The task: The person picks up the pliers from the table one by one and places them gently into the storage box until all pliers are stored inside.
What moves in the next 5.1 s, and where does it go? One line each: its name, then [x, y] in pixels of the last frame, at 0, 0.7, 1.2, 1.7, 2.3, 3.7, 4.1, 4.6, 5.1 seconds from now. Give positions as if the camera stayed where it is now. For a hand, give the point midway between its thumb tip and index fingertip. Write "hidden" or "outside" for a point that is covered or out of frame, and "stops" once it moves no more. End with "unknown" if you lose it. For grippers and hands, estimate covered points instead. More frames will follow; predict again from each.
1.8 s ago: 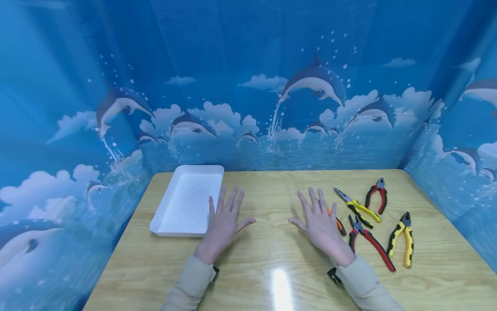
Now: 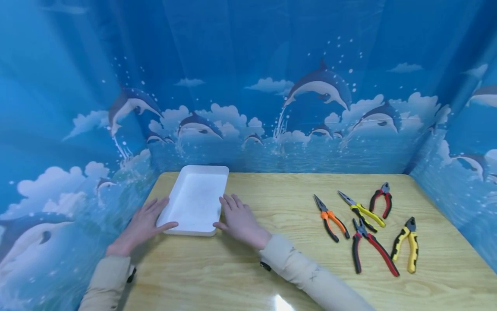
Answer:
white plastic tray: [195, 200] [195, 200] [198, 200] [203, 200] [207, 201] hidden [223, 202] [226, 202] hidden
left hand: [171, 211] [171, 215] [174, 215] [179, 215] [183, 217] unknown

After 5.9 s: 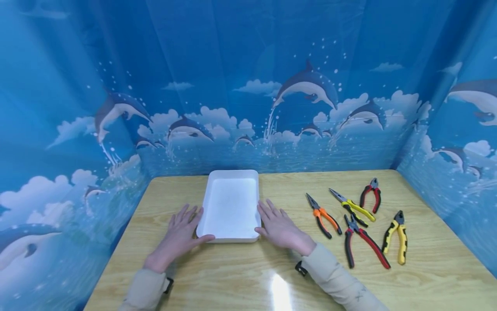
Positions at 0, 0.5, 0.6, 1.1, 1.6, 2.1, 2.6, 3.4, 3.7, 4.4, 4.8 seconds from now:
white plastic tray: hidden [235, 205] [235, 205] [241, 205] [247, 205] [253, 205] [258, 205] [266, 206] [269, 206] stops

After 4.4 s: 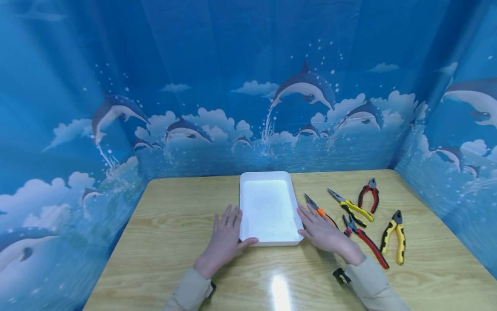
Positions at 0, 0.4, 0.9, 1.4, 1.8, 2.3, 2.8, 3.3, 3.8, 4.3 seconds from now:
orange and black needle-nose pliers: [322, 213] [322, 213] [322, 213] [322, 213] [316, 213] [316, 213] [318, 213] [315, 203] [307, 202] [291, 205]

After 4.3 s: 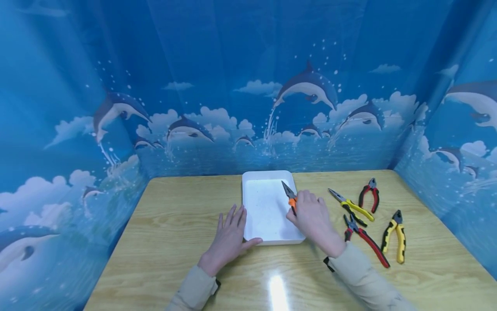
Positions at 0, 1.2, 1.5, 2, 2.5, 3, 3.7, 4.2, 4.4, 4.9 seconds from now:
orange and black needle-nose pliers: [294, 204] [271, 219] [274, 219] [270, 218] [260, 219] [253, 219] stops
right hand: [296, 207] [271, 223] [277, 222] [279, 225] [267, 229] [259, 231] [266, 212] [294, 205] [312, 205] [345, 223]

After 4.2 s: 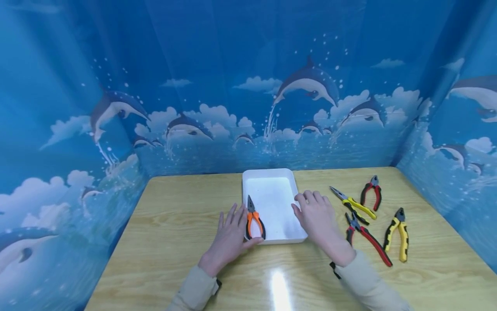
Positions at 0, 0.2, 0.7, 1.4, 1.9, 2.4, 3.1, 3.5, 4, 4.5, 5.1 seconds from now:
large red and black combination pliers: [361, 235] [361, 235] [361, 235] [357, 232] [355, 235] [353, 234] [354, 231] [351, 219] [342, 215] [324, 211] [304, 208]
right hand: [295, 204] [313, 203] [347, 222] [357, 243] [357, 247] [356, 244] [357, 238] [353, 228] [342, 222] [324, 216] [304, 214]

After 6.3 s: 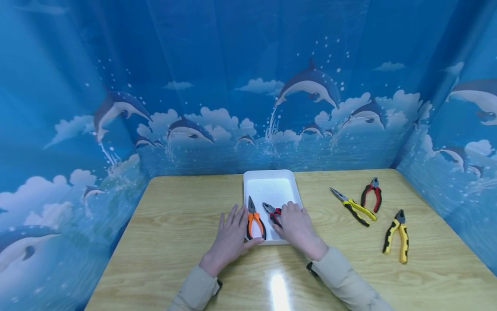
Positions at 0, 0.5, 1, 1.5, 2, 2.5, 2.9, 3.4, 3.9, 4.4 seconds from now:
right hand: [278, 222] [279, 225] [279, 226] [273, 225] [272, 217] [282, 209] [291, 206] [317, 197] [343, 201] [359, 212]

